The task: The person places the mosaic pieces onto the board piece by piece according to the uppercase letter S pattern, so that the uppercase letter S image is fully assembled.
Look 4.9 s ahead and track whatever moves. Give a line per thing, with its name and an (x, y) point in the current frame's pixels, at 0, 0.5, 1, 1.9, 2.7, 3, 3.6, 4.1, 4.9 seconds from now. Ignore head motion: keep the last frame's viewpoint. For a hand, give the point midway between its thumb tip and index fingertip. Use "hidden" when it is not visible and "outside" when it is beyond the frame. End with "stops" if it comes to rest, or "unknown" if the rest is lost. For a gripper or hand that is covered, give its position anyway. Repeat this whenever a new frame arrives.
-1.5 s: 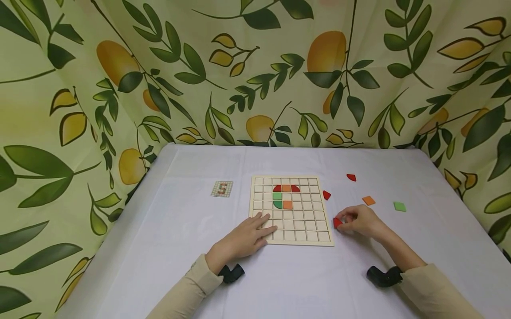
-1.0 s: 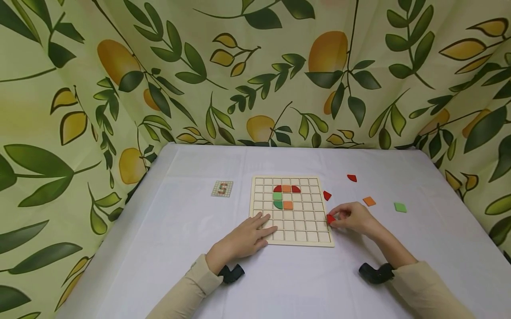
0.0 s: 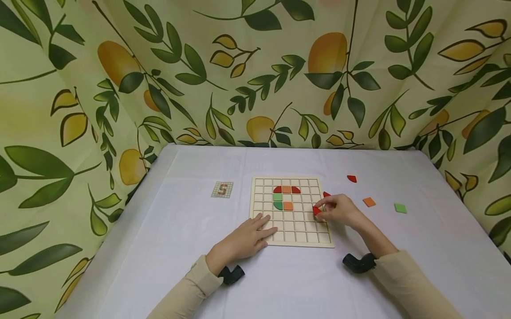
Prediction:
red quarter-circle tile: (316, 211) (309, 208) (300, 206) stops
right hand: (319, 214) (312, 210) (302, 208) (299, 208) (316, 205) (326, 205) (344, 200) (369, 197) unknown

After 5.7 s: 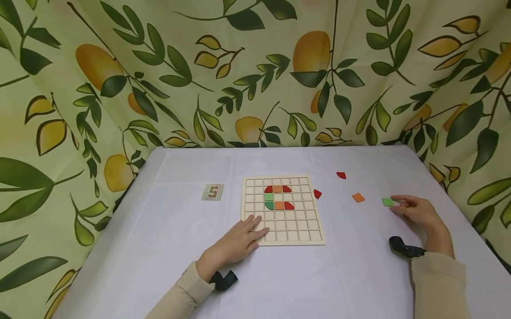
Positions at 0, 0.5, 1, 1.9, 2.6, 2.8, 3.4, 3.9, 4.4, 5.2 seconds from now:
light green square tile: (388, 202) (388, 202) (381, 202) (351, 198) (328, 205) (325, 205) (311, 205) (301, 208) (295, 211) (291, 214)
right hand: (397, 203) (396, 206) (391, 204) (359, 200) (336, 207) (332, 208) (318, 206) (308, 210) (302, 213) (297, 216)

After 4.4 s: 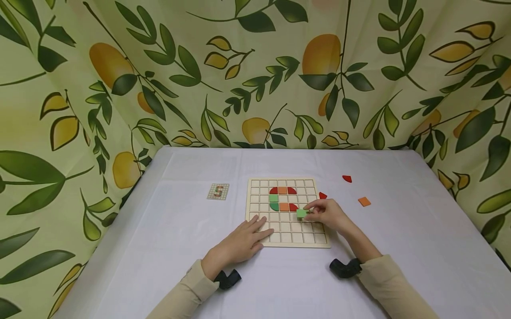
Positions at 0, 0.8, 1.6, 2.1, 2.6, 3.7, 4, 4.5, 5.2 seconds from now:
right hand: (307, 216) (302, 218) (300, 219) (301, 218) (309, 216) (330, 204) (330, 201) stops

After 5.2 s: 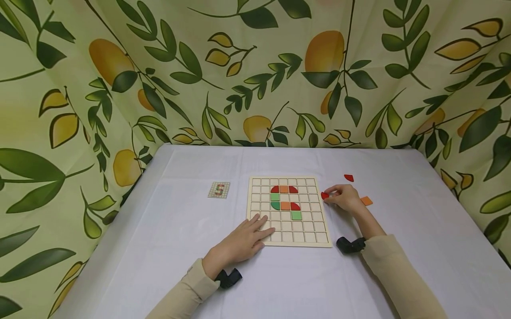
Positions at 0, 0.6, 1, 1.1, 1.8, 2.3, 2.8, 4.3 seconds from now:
red quarter-circle tile: (324, 195) (328, 200) (328, 200) (328, 200) (326, 201) (322, 207) (315, 214) (300, 224)
right hand: (329, 198) (334, 201) (334, 203) (333, 203) (330, 202) (325, 209) (316, 217) (302, 227)

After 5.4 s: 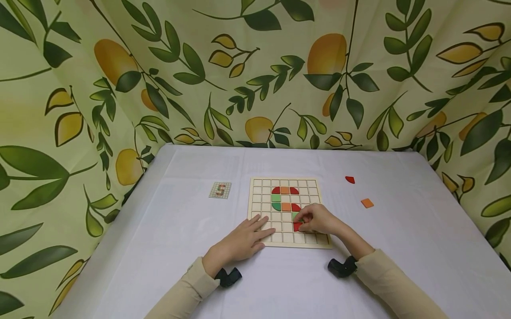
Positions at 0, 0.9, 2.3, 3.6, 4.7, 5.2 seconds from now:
orange square tile: (367, 203) (367, 203) hidden (367, 203) (360, 203) (351, 204)
right hand: (300, 228) (315, 223) (357, 209) (374, 207) (368, 207) (359, 208)

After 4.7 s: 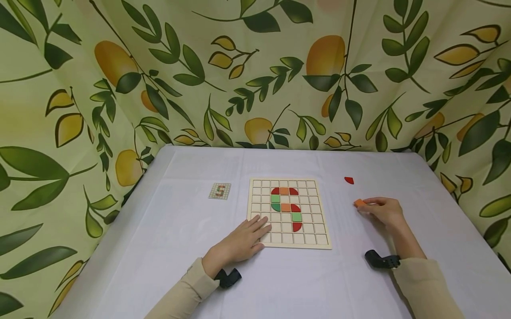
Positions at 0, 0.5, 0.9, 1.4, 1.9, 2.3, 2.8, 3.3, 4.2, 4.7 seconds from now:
orange square tile: (359, 203) (351, 204) (347, 205) (338, 206) (326, 211) (320, 213) (313, 216) (306, 218) (294, 224) (290, 226)
right hand: (367, 207) (358, 208) (354, 209) (344, 210) (330, 214) (325, 216) (316, 220) (310, 221) (298, 227) (294, 229)

